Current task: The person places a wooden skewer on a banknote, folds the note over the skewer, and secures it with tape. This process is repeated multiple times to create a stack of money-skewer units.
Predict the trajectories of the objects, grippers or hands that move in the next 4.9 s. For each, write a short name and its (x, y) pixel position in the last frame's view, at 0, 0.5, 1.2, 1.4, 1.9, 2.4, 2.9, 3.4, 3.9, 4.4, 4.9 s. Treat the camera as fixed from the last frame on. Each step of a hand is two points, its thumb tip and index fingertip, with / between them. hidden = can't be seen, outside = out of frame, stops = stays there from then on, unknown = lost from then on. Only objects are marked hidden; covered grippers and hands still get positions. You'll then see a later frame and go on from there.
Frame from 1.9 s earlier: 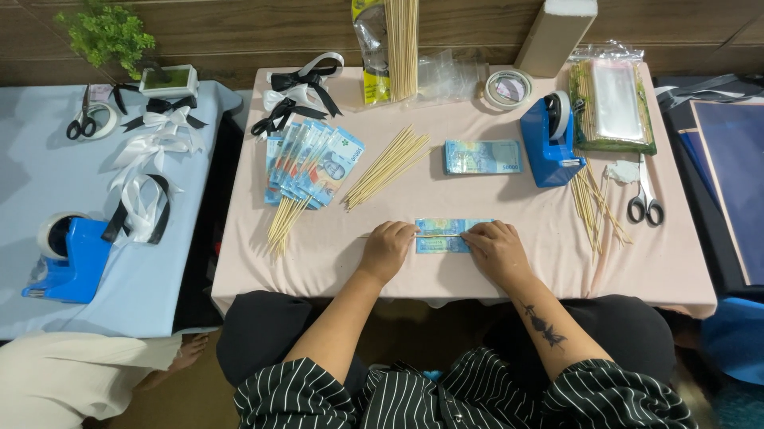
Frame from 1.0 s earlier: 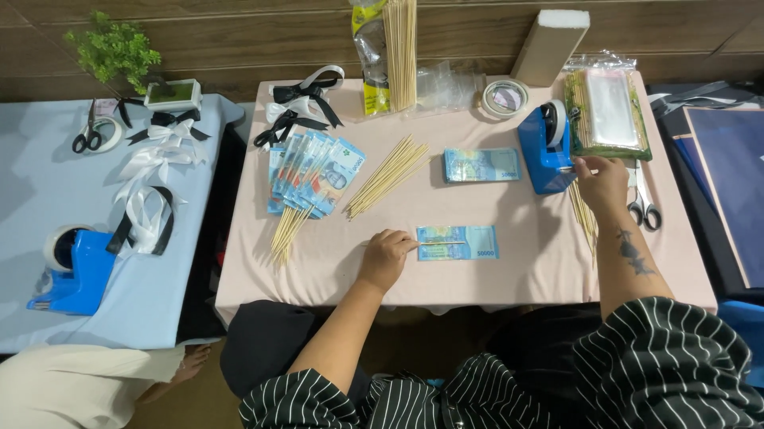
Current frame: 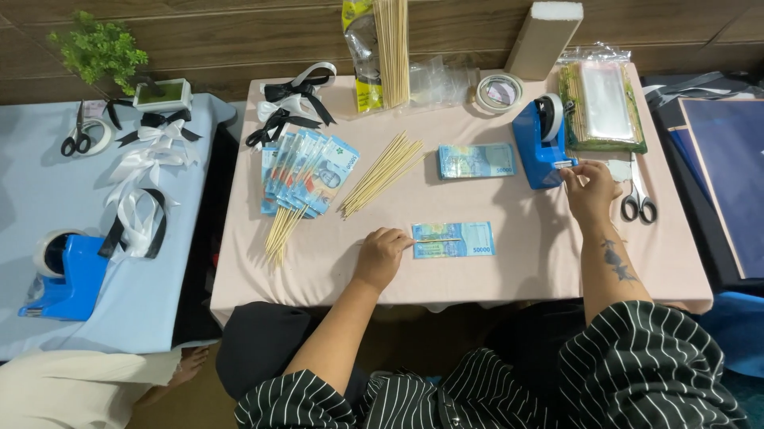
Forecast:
piece of clear tape: (562, 166) (526, 205) (469, 231) (468, 230) (467, 230) (462, 232) (460, 239) stops
piece of clear tape: hidden hidden hidden hidden hidden hidden hidden hidden (563, 163) (564, 165) (534, 194)
right hand: (561, 167)/(569, 172) (525, 203)/(527, 202) (461, 240)/(470, 225) (462, 240)/(471, 225) (459, 240)/(469, 225) (456, 241)/(465, 227) (458, 240)/(457, 239) (574, 156)/(578, 149) (565, 157)/(576, 172) (560, 170)/(565, 169) (537, 194)/(539, 186)

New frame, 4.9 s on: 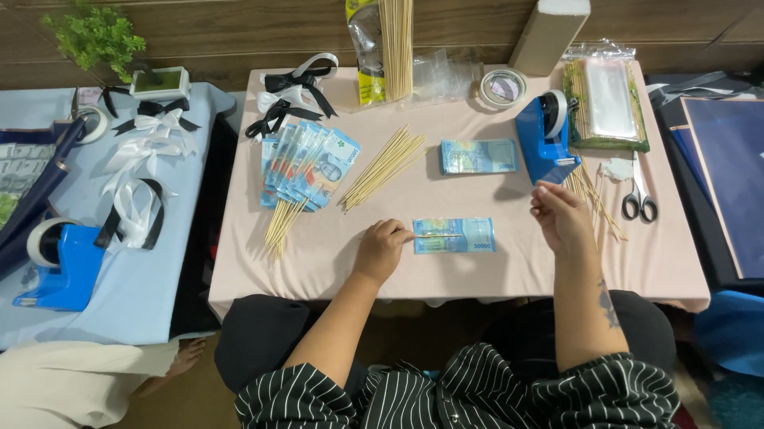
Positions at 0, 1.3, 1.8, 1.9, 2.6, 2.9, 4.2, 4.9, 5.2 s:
blue banknote: (454, 235) (454, 235) (454, 235) (440, 247) (457, 237) (448, 234) (448, 231) (318, 152) (325, 157)
wooden skewer: (419, 236) (414, 237) (417, 235) (417, 237) (411, 235) (408, 236) (402, 237) (303, 189) (319, 198)
piece of clear tape: (536, 191) (426, 231) (421, 236) (422, 237) hidden hidden hidden hidden hidden
left hand: (398, 238)/(411, 239) (403, 238)/(412, 240) (400, 239)/(411, 238) (404, 237)/(411, 235) (399, 236)/(400, 236) (407, 239)/(411, 219) (388, 240)/(389, 240) (299, 204)/(297, 202) (348, 205)/(352, 201)
right hand: (538, 190)/(541, 182) (419, 239)/(428, 235) (427, 239)/(425, 236) (433, 236)/(432, 222) (524, 213)/(523, 208) (477, 226)/(474, 206) (499, 224)/(511, 211) stops

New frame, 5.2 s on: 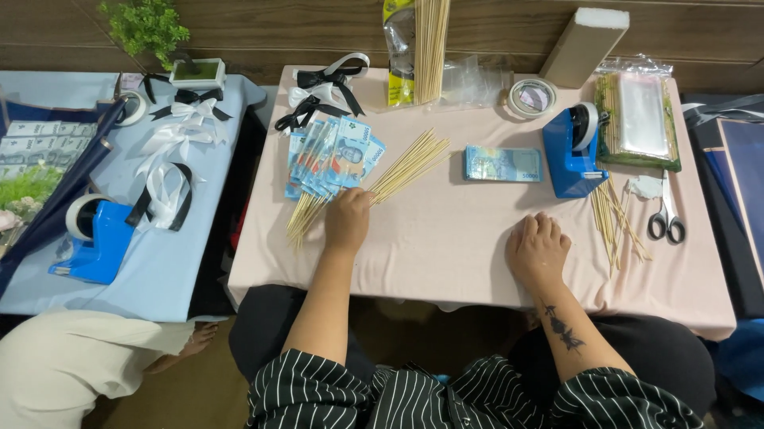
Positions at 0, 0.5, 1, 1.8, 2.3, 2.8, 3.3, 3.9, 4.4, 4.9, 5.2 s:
blue banknote: hidden (502, 161) (500, 174) (490, 231) (482, 238) stops
wooden skewer: hidden hidden hidden (429, 205) (433, 233) (442, 236) stops
left hand: (367, 202)/(372, 198) (379, 203)/(376, 203) (377, 205)/(373, 208) (389, 217)/(386, 217) (391, 231)/(387, 230) (422, 239)/(428, 235) (449, 262)/(449, 241) stops
right hand: (515, 234)/(528, 223) (522, 207)/(523, 193) (512, 195)/(510, 192) (507, 248)/(508, 225) (500, 251)/(500, 229) (498, 251)/(490, 243) (498, 253)/(497, 238) (497, 256)/(492, 246) (497, 256)/(491, 245) (497, 254)/(492, 244) (498, 256)/(497, 240)

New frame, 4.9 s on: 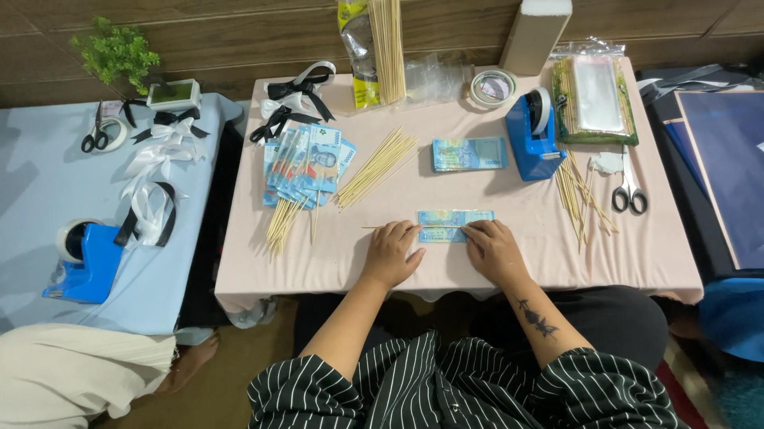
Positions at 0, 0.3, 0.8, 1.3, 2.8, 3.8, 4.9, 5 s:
piece of clear tape: hidden hidden hidden (552, 156) (537, 185) (474, 218) (471, 217) (467, 220)
right hand: (469, 239)/(464, 229) (471, 241)/(469, 225) (563, 145)/(565, 144) (556, 146)/(564, 150) (534, 181)/(538, 181) (462, 227)/(475, 214) stops

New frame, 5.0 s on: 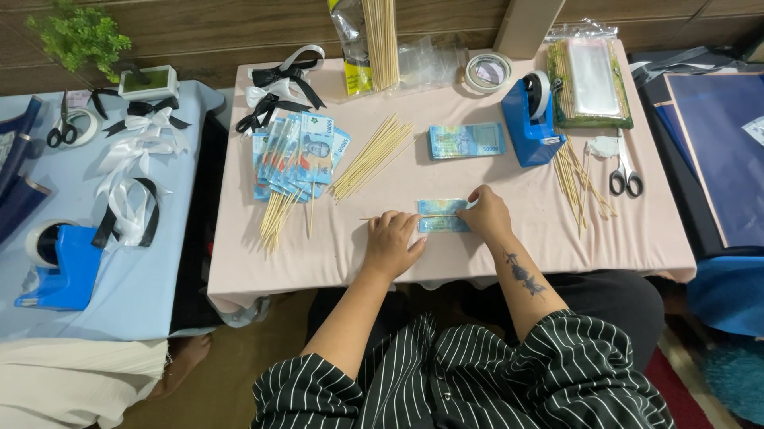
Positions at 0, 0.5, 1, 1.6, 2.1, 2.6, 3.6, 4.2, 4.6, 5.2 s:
piece of clear tape: hidden hidden hidden hidden (548, 140) (551, 141) (442, 208) (437, 208) (426, 211) (426, 216)
left hand: (422, 240)/(419, 219) (422, 241)/(419, 218) (423, 240)/(420, 220) (421, 239)/(419, 219) (419, 238)/(419, 219) (420, 237)/(419, 219) (422, 237)/(418, 211) (421, 239)/(423, 214) (421, 239)/(421, 214) (421, 234)/(413, 201)
right hand: (464, 213)/(474, 200) (469, 210)/(467, 207) (465, 215)/(463, 212) (548, 130)/(555, 132) (554, 138)/(567, 146) (549, 145)/(554, 147) (434, 216)/(446, 202) (425, 214)/(439, 204) (428, 218)/(435, 214) (462, 218)/(456, 198)

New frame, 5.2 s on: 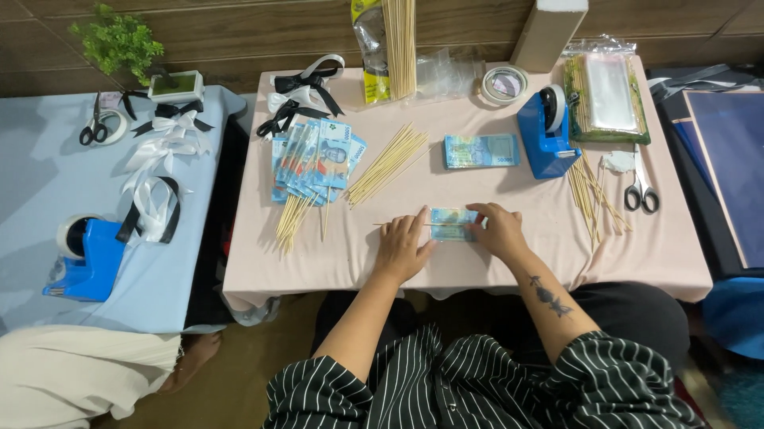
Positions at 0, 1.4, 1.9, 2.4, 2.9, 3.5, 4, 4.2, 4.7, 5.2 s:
blue banknote: (466, 224) (479, 219) (474, 221) (475, 220) (467, 221) (335, 154) stops
wooden skewer: (430, 224) (423, 224) (424, 223) (427, 223) (421, 226) (320, 192) hidden hidden hidden hidden
left hand: (432, 241)/(426, 209) (404, 221)/(406, 206) (452, 255)/(449, 223) (450, 255)/(447, 213) (408, 227)/(407, 225) (315, 197)/(304, 188) (385, 190)/(385, 193) (378, 196)/(380, 193) (383, 214)/(387, 207) (394, 218)/(396, 214)
right hand: (474, 228)/(468, 208) (509, 219)/(517, 195) (454, 258)/(468, 218) (504, 211)/(510, 193) (530, 211)/(526, 205) (528, 213)/(529, 207) (526, 212)/(529, 206) (526, 212)/(528, 205) (525, 210)/(526, 204) (491, 170)/(485, 151)

